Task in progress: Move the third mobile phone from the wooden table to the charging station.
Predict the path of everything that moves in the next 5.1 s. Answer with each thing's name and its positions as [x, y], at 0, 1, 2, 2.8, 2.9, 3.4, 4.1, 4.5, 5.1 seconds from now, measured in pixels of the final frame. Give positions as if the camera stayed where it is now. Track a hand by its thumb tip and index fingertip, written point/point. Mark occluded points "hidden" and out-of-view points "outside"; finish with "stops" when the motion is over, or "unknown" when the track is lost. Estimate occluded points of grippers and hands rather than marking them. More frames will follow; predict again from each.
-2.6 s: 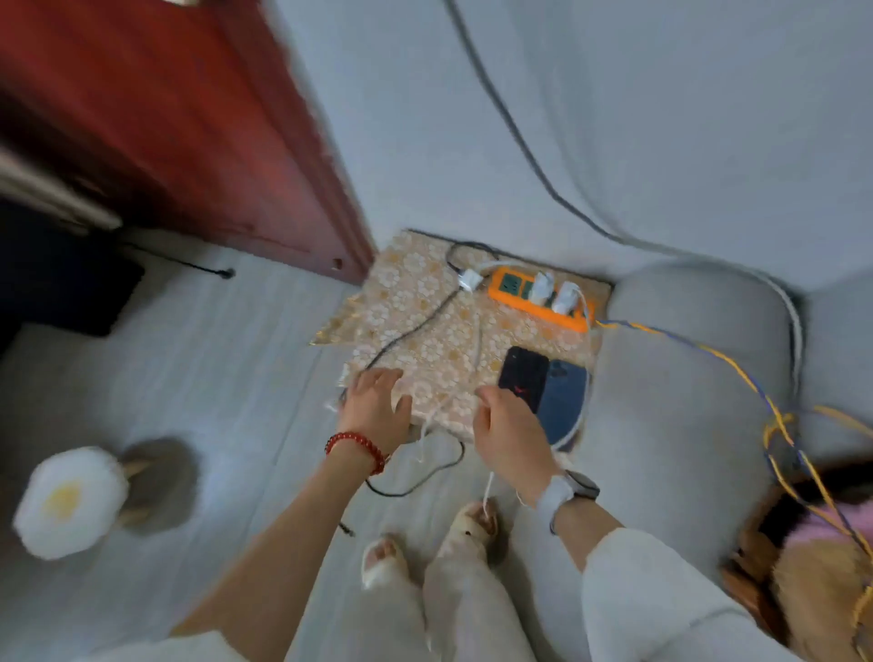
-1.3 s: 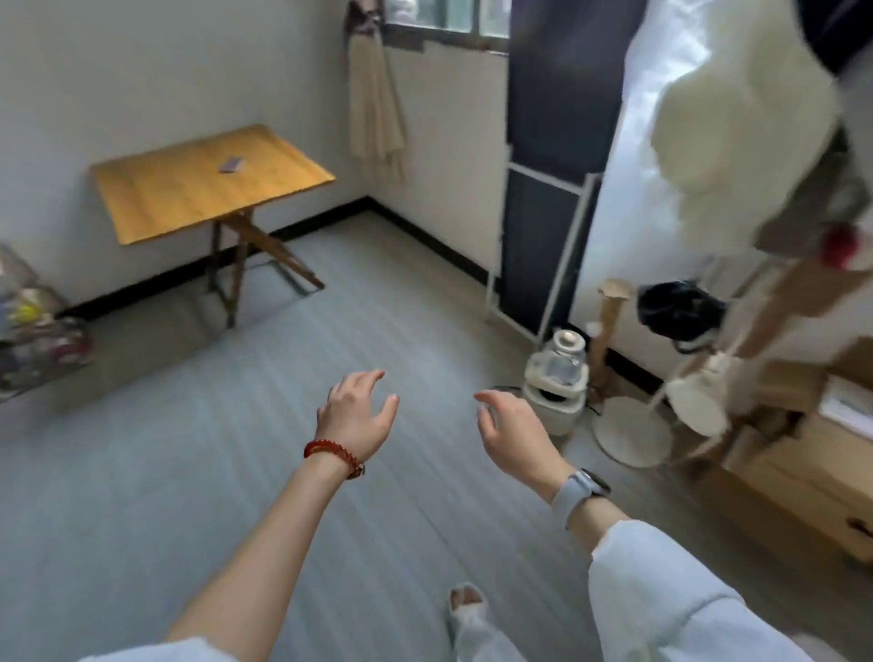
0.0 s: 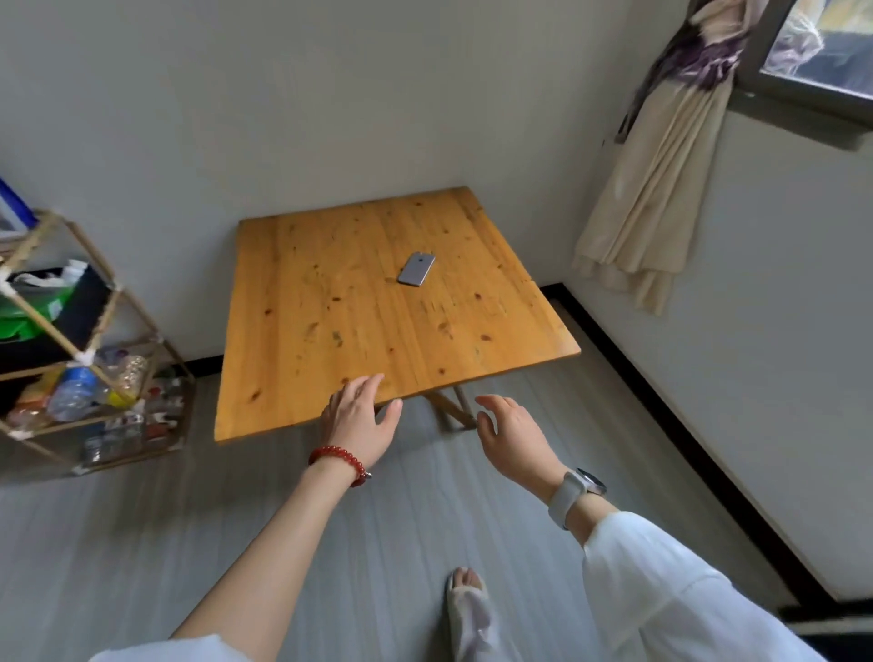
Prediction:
silver iPhone: [416, 268] [415, 259] [463, 281] outside outside hidden hidden hidden hidden
left hand: [395, 398]/[381, 372] [383, 292]/[367, 271] [416, 284]/[408, 282] outside outside unknown
right hand: [481, 413]/[476, 401] [412, 268]/[429, 277] [468, 286]/[471, 290] outside outside unknown

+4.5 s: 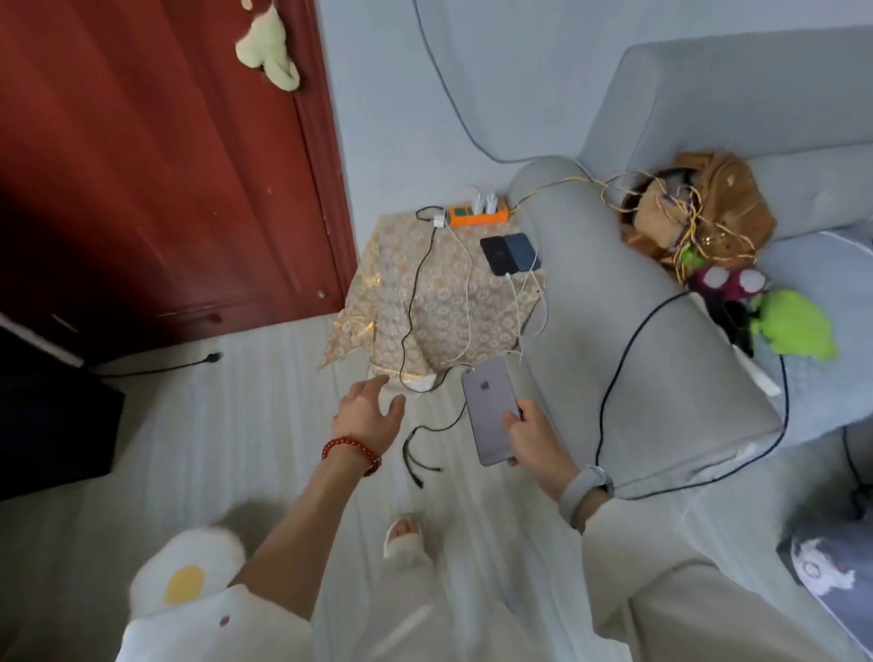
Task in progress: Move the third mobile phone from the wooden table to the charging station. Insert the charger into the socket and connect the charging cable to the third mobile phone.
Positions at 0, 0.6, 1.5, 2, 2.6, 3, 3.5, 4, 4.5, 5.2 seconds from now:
silver iPhone: [491, 410] [491, 237] [455, 260] [456, 248] stops
white charger plug: [439, 220] [439, 220] [439, 220] [439, 220] [424, 241] [451, 192] [468, 196] [469, 189] [466, 192] [463, 198]
black multi-head charging cable: [404, 355] [404, 355] [404, 355] [410, 359] [399, 381] [383, 348] [372, 355] [383, 362] [434, 322] [436, 324]
left hand: [400, 397]/[384, 378] [430, 252]/[420, 253] [428, 265]/[419, 260] [421, 241]/[423, 241] [399, 257]/[402, 257] [394, 245]/[396, 248] [448, 207]/[445, 194] [447, 197]/[436, 190] [450, 212]/[449, 220] [449, 206]/[449, 217]
right hand: [506, 413]/[502, 412] [499, 252]/[496, 251] [464, 267]/[467, 272] [451, 236]/[433, 218] [422, 238]/[421, 234] [451, 188]/[442, 187] [468, 193]/[455, 196] [468, 192]/[461, 189] [464, 192]/[460, 192] [462, 200]/[456, 202]

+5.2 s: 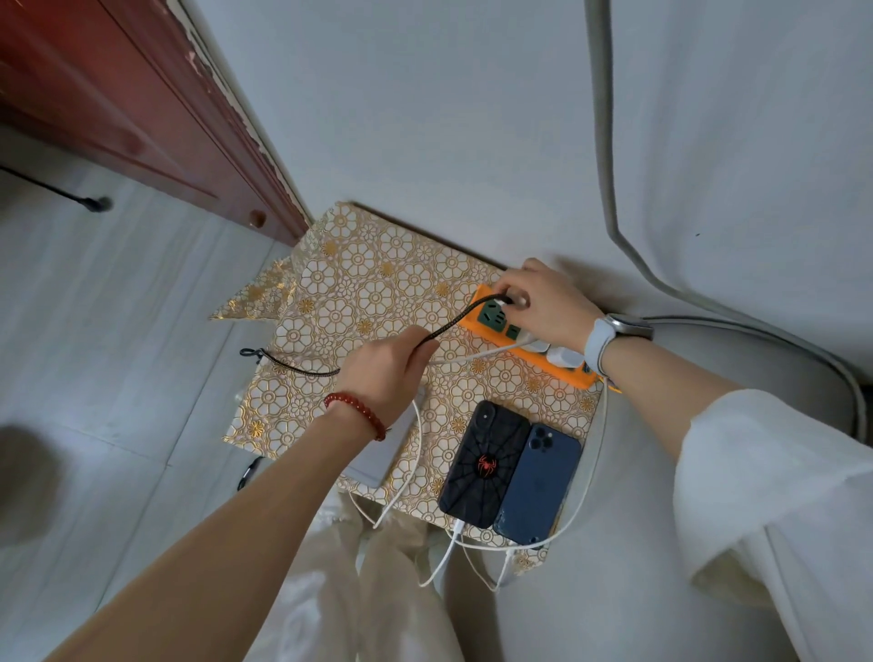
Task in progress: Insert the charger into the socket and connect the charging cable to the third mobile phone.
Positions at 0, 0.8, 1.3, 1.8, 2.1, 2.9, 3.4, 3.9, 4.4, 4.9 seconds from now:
white charger plug: [516, 299] [512, 313] [504, 315] stops
black multi-head charging cable: [427, 338] [422, 319] [415, 309] [410, 305] [393, 308] [308, 377] [248, 467] [246, 497] [142, 507] [227, 546]
left hand: [431, 336]/[424, 349] [420, 318]/[411, 333] [407, 312]/[400, 330] [397, 306]/[392, 320] [386, 309]/[388, 311] [323, 371]/[328, 378] [288, 381]/[307, 383] [226, 559]/[215, 484] [110, 468]/[110, 514] outside/[231, 613]
right hand: [506, 304]/[492, 297] [515, 310]/[527, 303] [504, 314]/[519, 309] [506, 306]/[518, 306] [506, 305]/[522, 315] [409, 440]/[410, 388] [210, 510]/[204, 508] [241, 488]/[227, 490] [196, 652]/[185, 632] [170, 592]/[134, 603]

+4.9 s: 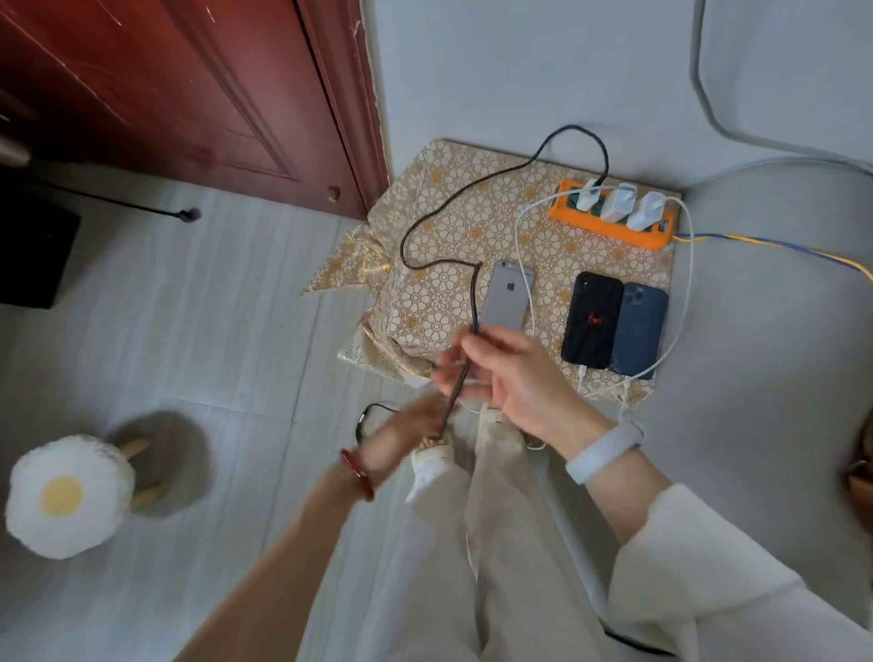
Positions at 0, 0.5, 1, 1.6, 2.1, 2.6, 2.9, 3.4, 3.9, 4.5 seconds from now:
black multi-head charging cable: [472, 334] [367, 350] [350, 361] [372, 353] [318, 383] [367, 329] [373, 322] [388, 311] [394, 309] [400, 288]
left hand: [458, 426]/[468, 400] [375, 360]/[390, 367] [380, 392]/[391, 369] [386, 378]/[405, 381] [294, 434]/[319, 430] [417, 374]/[427, 389] [426, 391]/[444, 394] [442, 405]/[459, 412] [426, 409]/[442, 420] [407, 432]/[409, 432]
right hand: [460, 347]/[449, 346] [448, 454]/[411, 449] [458, 423]/[449, 440] [466, 407]/[440, 449] [503, 364]/[495, 368] [427, 468]/[435, 489] [454, 428]/[444, 426] [480, 368]/[480, 379] [482, 371]/[490, 362] [458, 368]/[461, 375]

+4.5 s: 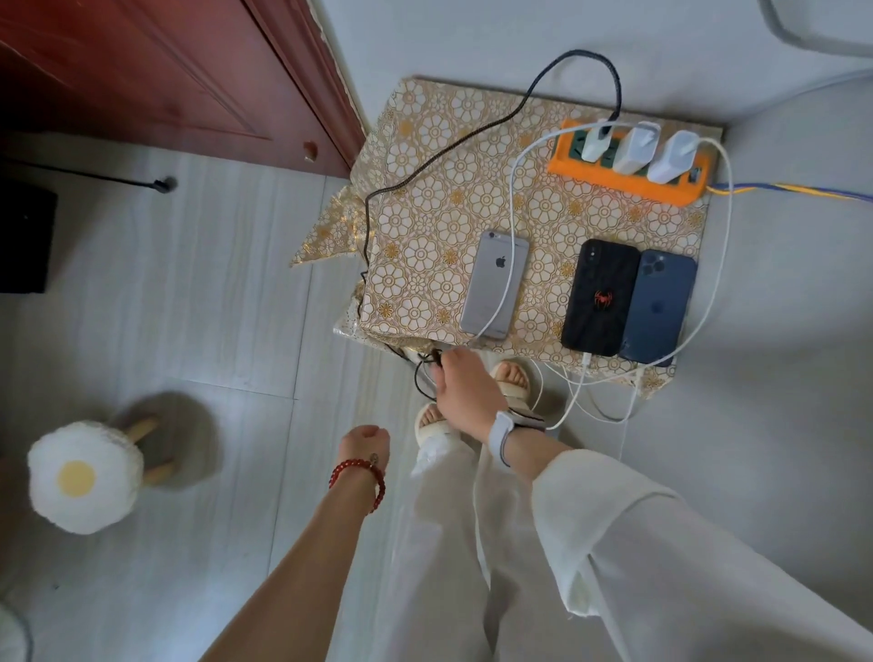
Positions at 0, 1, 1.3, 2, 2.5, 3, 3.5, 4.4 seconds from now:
silver iPhone: [495, 284] [495, 283] [507, 287] [493, 291] [458, 255] [459, 260] [474, 276] [477, 274]
black multi-head charging cable: [364, 273] [377, 198] [380, 192] stops
left hand: [383, 435]/[388, 431] [469, 313]/[466, 301] [493, 307]/[476, 300] [483, 303]/[487, 306] [448, 270]/[456, 274] [454, 278]/[459, 284] [470, 297]/[470, 291] [471, 313]/[452, 272]
right hand: [435, 365]/[441, 370] [546, 316]/[550, 322] [528, 318]/[522, 325] [543, 308]/[541, 328] [483, 318]/[478, 341] [493, 325]/[496, 361] [493, 346]/[480, 360] [520, 335]/[521, 284]

